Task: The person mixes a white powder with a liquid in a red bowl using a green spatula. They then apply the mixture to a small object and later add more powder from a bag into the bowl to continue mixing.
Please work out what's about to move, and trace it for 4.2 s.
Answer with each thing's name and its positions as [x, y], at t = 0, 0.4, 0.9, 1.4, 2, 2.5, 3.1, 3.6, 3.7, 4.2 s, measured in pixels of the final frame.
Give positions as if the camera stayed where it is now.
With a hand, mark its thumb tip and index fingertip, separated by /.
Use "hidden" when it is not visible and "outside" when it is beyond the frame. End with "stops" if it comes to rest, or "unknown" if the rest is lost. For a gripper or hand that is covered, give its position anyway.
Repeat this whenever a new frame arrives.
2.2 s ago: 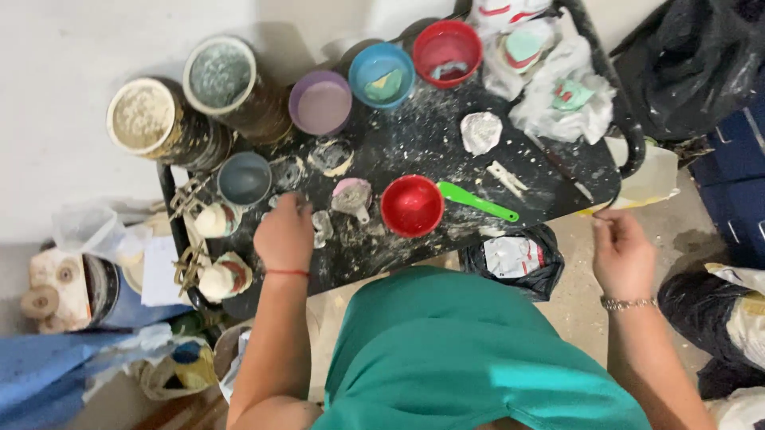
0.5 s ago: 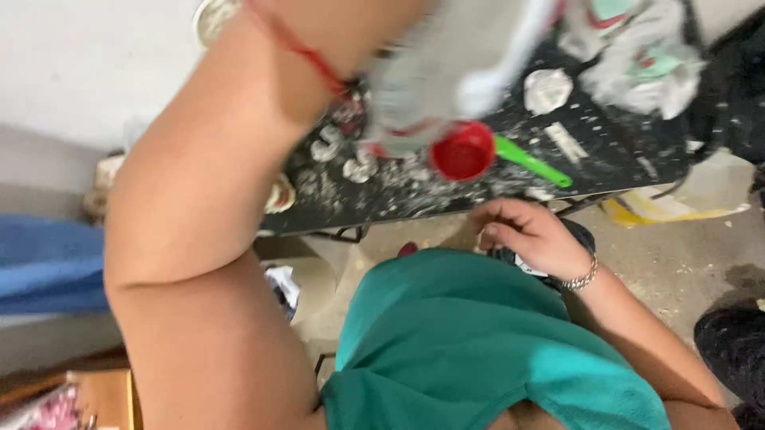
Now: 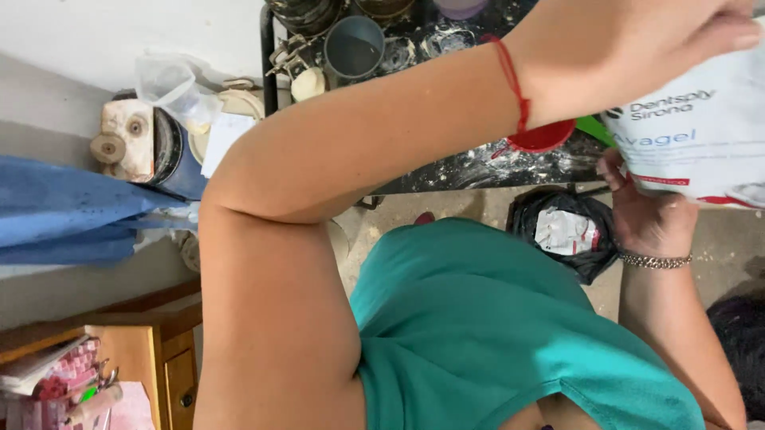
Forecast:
white powder bag with red trim: [691, 125] [697, 113] [668, 112] [654, 111] [657, 103] [653, 95] [661, 94] stops
left hand: [739, 34]/[700, 44] [592, 73]/[583, 64] [545, 88]/[525, 90] [535, 91]/[527, 95] [534, 89]/[534, 90] [533, 85]/[539, 87] [537, 83]/[531, 86] [536, 83]/[530, 84] stops
right hand: [669, 196]/[657, 138] [663, 178]/[699, 136] [664, 165]/[703, 137] [667, 160]/[732, 116] [673, 154]/[744, 105] [674, 147]/[734, 100] [678, 147]/[748, 97] [680, 145]/[758, 92] stops

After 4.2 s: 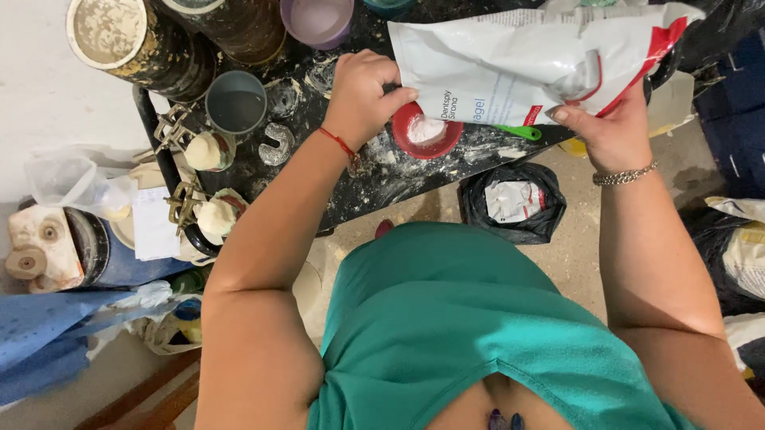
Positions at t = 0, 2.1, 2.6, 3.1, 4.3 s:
white powder bag with red trim: [534, 67] hidden hidden hidden outside
red mixing bowl: [426, 129] [426, 129] [426, 129] [426, 129] [350, 170]
right hand: [557, 112]/[599, 51] [665, 174]/[653, 157] [695, 188]/[688, 175] [484, 132]/[476, 117] [346, 70]/[343, 27]

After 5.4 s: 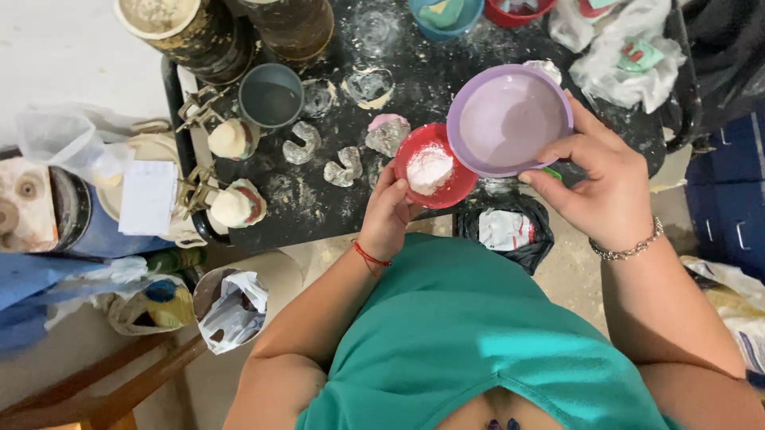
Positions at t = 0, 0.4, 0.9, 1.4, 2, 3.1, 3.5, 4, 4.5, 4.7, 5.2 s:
red mixing bowl: [435, 166] [450, 172] [449, 174] [444, 179] [420, 179] [380, 201] [442, 181] [478, 188] [477, 196] stops
purple bowl: [510, 121] [529, 131] [527, 134] [517, 135] [476, 88] [368, 16] stops
green spatula: [552, 174] [552, 174] [552, 174] [552, 174] [552, 174] [515, 151] [550, 152] [496, 213] [505, 194] [487, 220] [495, 199]
left hand: [403, 181]/[412, 161] [421, 186]/[429, 161] [418, 190]/[427, 165] [411, 193]/[419, 167] [382, 194]/[394, 162] [333, 203]/[371, 183] [413, 186]/[438, 164] [446, 169]/[481, 159] [449, 168]/[490, 168] [446, 167]/[485, 169] [446, 170]/[485, 173]
right hand: [525, 173]/[542, 159] [543, 184]/[559, 171] [540, 187]/[559, 175] [532, 188]/[551, 177] [498, 137]/[513, 123] [520, 160]/[529, 154] [552, 170]/[558, 160] [528, 199]/[526, 211] [531, 185]/[534, 203] [513, 200]/[518, 214] [515, 186]/[523, 202]

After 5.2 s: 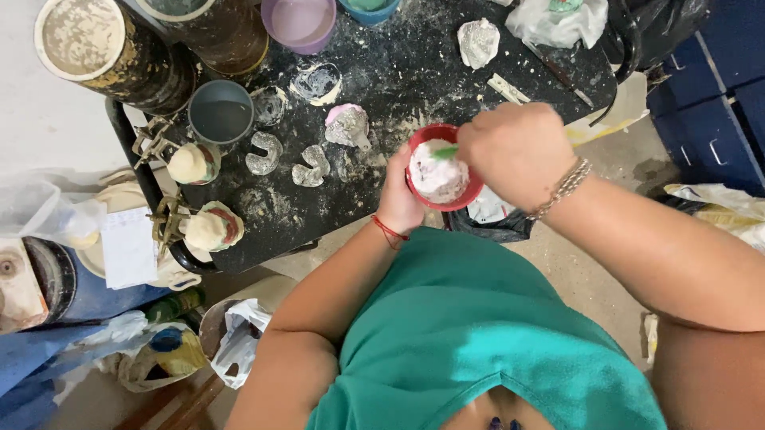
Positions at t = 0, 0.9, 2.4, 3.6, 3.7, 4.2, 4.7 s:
red mixing bowl: [442, 167] [432, 156] [434, 142] [430, 132] stops
green spatula: [449, 152] [457, 159] [467, 156] [444, 171] [453, 156] [444, 194] [450, 177]
left hand: [406, 144]/[444, 139] [400, 126]/[437, 127] [411, 117]/[424, 106] [403, 115]/[407, 94] [413, 115]/[417, 89] [414, 120]/[412, 94] [420, 122]/[416, 87]
right hand: [472, 141]/[482, 154] [480, 148]/[488, 159] [477, 158]/[496, 161] [448, 173]/[457, 188] [459, 154]/[465, 170] [449, 209]/[441, 180] [454, 189]/[451, 164]

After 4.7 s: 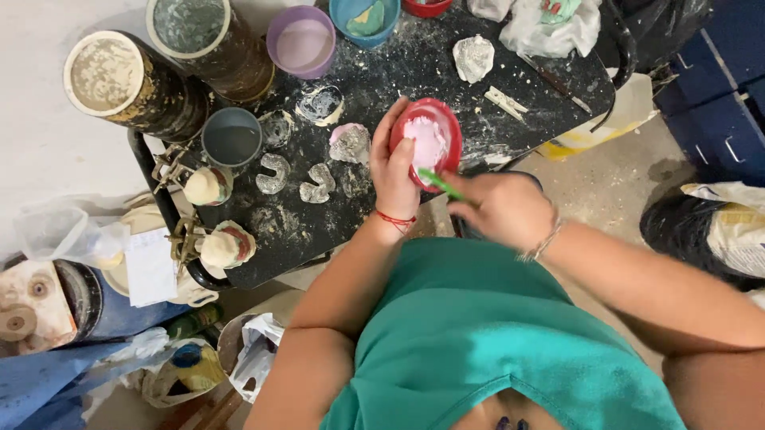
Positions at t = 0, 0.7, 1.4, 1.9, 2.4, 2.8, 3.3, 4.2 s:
red mixing bowl: [426, 143] [443, 161] [426, 156] [437, 140] [445, 137] [447, 140] [449, 144] [441, 135]
green spatula: [447, 188] [487, 140] [453, 192] [473, 153] [482, 138] [492, 112] [491, 125] [451, 180]
left hand: [413, 137]/[408, 104] [440, 162]/[442, 120] [414, 143]/[403, 129] [412, 129]/[412, 113] [427, 125]/[431, 96] [436, 135]/[441, 98] [453, 145]/[454, 102] [419, 136]/[403, 106]
right hand: [451, 199]/[448, 175] [498, 140]/[493, 131] [457, 208]/[456, 191] [483, 166]/[471, 143] [494, 153]/[474, 134] [497, 120]/[499, 109] [503, 126]/[495, 114] [463, 188]/[449, 194]

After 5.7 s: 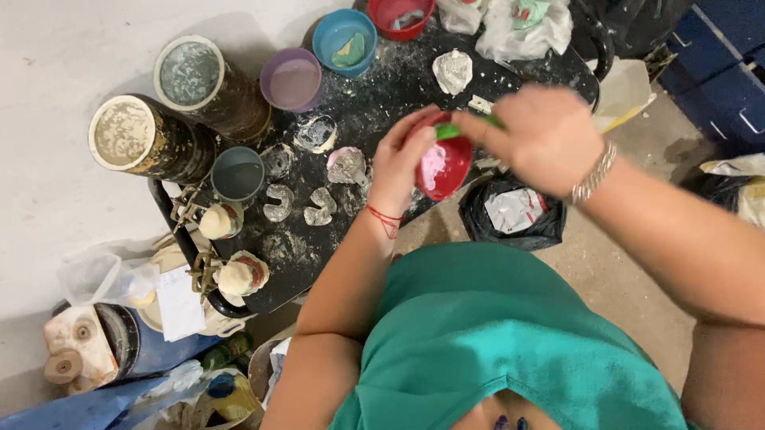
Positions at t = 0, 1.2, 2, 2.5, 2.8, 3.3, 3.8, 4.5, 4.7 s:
red mixing bowl: [440, 155] [429, 140] [442, 143] [460, 163] [451, 154] [450, 144] stops
green spatula: [460, 128] [457, 173] [480, 151] [466, 133] [481, 132] [477, 132] [449, 152] [464, 128] [464, 129]
left hand: [433, 133]/[435, 110] [402, 146]/[392, 121] [417, 128]/[420, 115] [448, 136]/[458, 123] [443, 158]/[446, 114] [428, 136]/[431, 104] [428, 124]/[438, 101] [432, 120]/[437, 95] [439, 122]/[441, 96]
right hand: [492, 126]/[466, 118] [470, 177]/[459, 177] [497, 160]/[494, 171] [496, 126]/[477, 113] [502, 129]/[488, 112] [509, 139]/[506, 130] [489, 168]/[480, 158] [492, 158]/[485, 152] [494, 157]/[491, 156]

